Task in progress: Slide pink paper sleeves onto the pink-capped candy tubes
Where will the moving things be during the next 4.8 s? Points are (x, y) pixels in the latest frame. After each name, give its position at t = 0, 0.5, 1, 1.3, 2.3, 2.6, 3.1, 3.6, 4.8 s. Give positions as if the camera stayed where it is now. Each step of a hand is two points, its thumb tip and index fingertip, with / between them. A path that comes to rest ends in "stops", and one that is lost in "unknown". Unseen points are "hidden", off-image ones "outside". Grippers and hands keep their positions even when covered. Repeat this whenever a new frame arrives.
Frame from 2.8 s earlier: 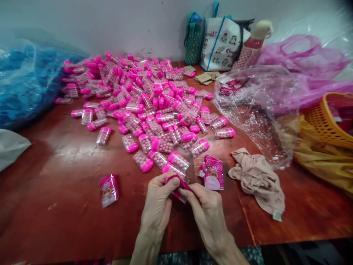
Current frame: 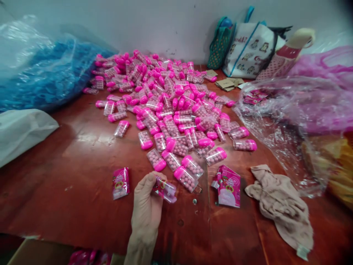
pink printed sleeve: (164, 190) (162, 188) (156, 187) (154, 186) (155, 178) (155, 174) (161, 169) (162, 167) (166, 169)
pink-capped candy tube: (186, 179) (186, 179) (186, 179) (184, 178) (180, 190) (176, 190) (177, 188) stops
left hand: (154, 174)/(157, 178) (153, 173)/(156, 176) (148, 173)/(149, 176) (144, 174)/(144, 176) (159, 174)/(153, 171) (161, 172)/(160, 167) (160, 169)/(172, 171) (167, 169)/(178, 169) (174, 174)/(186, 175)

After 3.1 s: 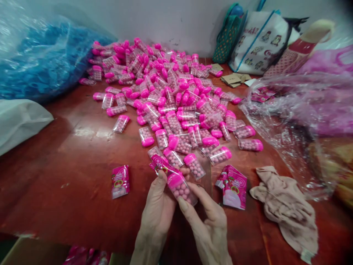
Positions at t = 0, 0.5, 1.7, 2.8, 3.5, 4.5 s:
pink printed sleeve: (164, 169) (166, 166) (170, 169) (179, 163) (203, 166) (204, 165)
pink-capped candy tube: (181, 189) (183, 189) (186, 190) (189, 185) (204, 188) (201, 187)
left hand: (164, 169)/(176, 171) (171, 169)/(182, 169) (179, 176)/(192, 176) (182, 179)/(194, 173) (208, 198)/(209, 189) (202, 186)/(204, 192)
right hand: (184, 202)/(184, 186) (185, 200)/(185, 184) (185, 203)/(187, 184) (187, 193)/(185, 185) (209, 177)/(205, 186) (204, 186)/(198, 183)

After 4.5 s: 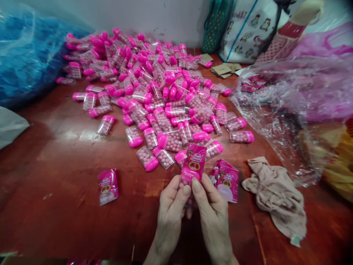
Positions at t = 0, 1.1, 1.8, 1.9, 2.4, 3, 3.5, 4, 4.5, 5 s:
pink printed sleeve: (194, 163) (197, 165) (188, 161) (188, 161) (191, 163) (189, 163) (189, 165) (193, 164) (189, 164) (170, 169)
pink-capped candy tube: (188, 188) (193, 190) (186, 186) (187, 186) (189, 188) (186, 187) (185, 189) (191, 192) (188, 192) (183, 193)
left hand: (191, 186)/(194, 191) (190, 184)/(196, 193) (183, 180)/(188, 184) (183, 178)/(190, 186) (187, 179)/(193, 191) (185, 181)/(189, 191) (181, 181)/(189, 192) (189, 186)/(194, 193) (185, 185)/(189, 179) (174, 179)/(179, 185)
right hand: (193, 185)/(187, 182) (198, 184)/(191, 187) (193, 184)/(183, 182) (196, 183)/(191, 174) (204, 183)/(199, 177) (204, 183)/(195, 182) (200, 186)/(193, 183) (202, 183)/(196, 178) (190, 182)/(185, 186) (179, 202)/(175, 203)

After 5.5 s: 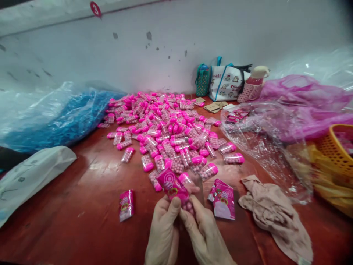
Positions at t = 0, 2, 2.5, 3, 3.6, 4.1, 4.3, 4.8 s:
pink printed sleeve: (173, 186) (170, 186) (177, 182) (181, 195) (160, 184) (174, 197) (177, 202) (176, 212)
pink-capped candy tube: (185, 202) (186, 209) (180, 226) (179, 241) (189, 215) (190, 207) stops
left hand: (181, 197)/(184, 196) (176, 188)/(179, 195) (178, 182)/(181, 190) (187, 195)/(197, 203) (158, 182)/(169, 179) (173, 197)/(183, 198) (166, 196)/(178, 191) (169, 204)/(169, 196)
right hand: (184, 212)/(181, 194) (181, 210)/(175, 215) (170, 232)/(176, 243) (174, 244)/(174, 251) (184, 221)/(185, 222) (190, 207)/(186, 200) (193, 206)/(187, 202) (192, 205)/(185, 206)

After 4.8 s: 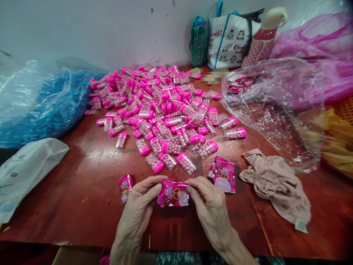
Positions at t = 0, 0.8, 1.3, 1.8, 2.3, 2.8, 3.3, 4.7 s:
pink printed sleeve: (173, 194) (169, 197) (157, 199) (169, 202) (162, 202) (164, 199) (169, 200) (152, 199)
left hand: (165, 186)/(166, 178) (172, 192)/(172, 189) (158, 194)/(155, 189) (171, 197)/(171, 193) (167, 197)/(164, 195) (166, 194)/(169, 186) (175, 198)/(174, 189) (154, 193)/(149, 185)
right hand: (190, 185)/(182, 187) (186, 190)/(178, 196) (188, 190)/(184, 183) (184, 190)/(177, 194) (178, 198)/(173, 200) (179, 197)/(181, 206) (173, 206)/(178, 212) (194, 196)/(189, 188)

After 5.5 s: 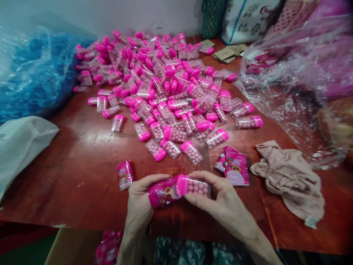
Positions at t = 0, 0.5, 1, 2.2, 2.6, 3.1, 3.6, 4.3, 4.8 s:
pink printed sleeve: (165, 192) (168, 194) (168, 196) (165, 198) (167, 181) (167, 166) (171, 167) (190, 162) (209, 164)
pink-capped candy tube: (194, 188) (196, 190) (199, 193) (189, 194) (189, 184) (186, 181) (189, 183) (186, 183) (191, 190)
left hand: (169, 187)/(165, 177) (171, 189)/(167, 179) (171, 190)/(169, 183) (174, 194)/(172, 184) (141, 174)/(162, 167) (176, 174)/(176, 173) (181, 178)/(182, 175) (183, 178)/(189, 173) (201, 195)/(205, 185)
right hand: (188, 197)/(186, 183) (193, 192)/(188, 183) (195, 197)/(191, 188) (186, 196)/(179, 183) (188, 183)/(182, 174) (180, 185)/(180, 186) (182, 186)/(183, 191) (188, 187)/(181, 188) (208, 174)/(203, 175)

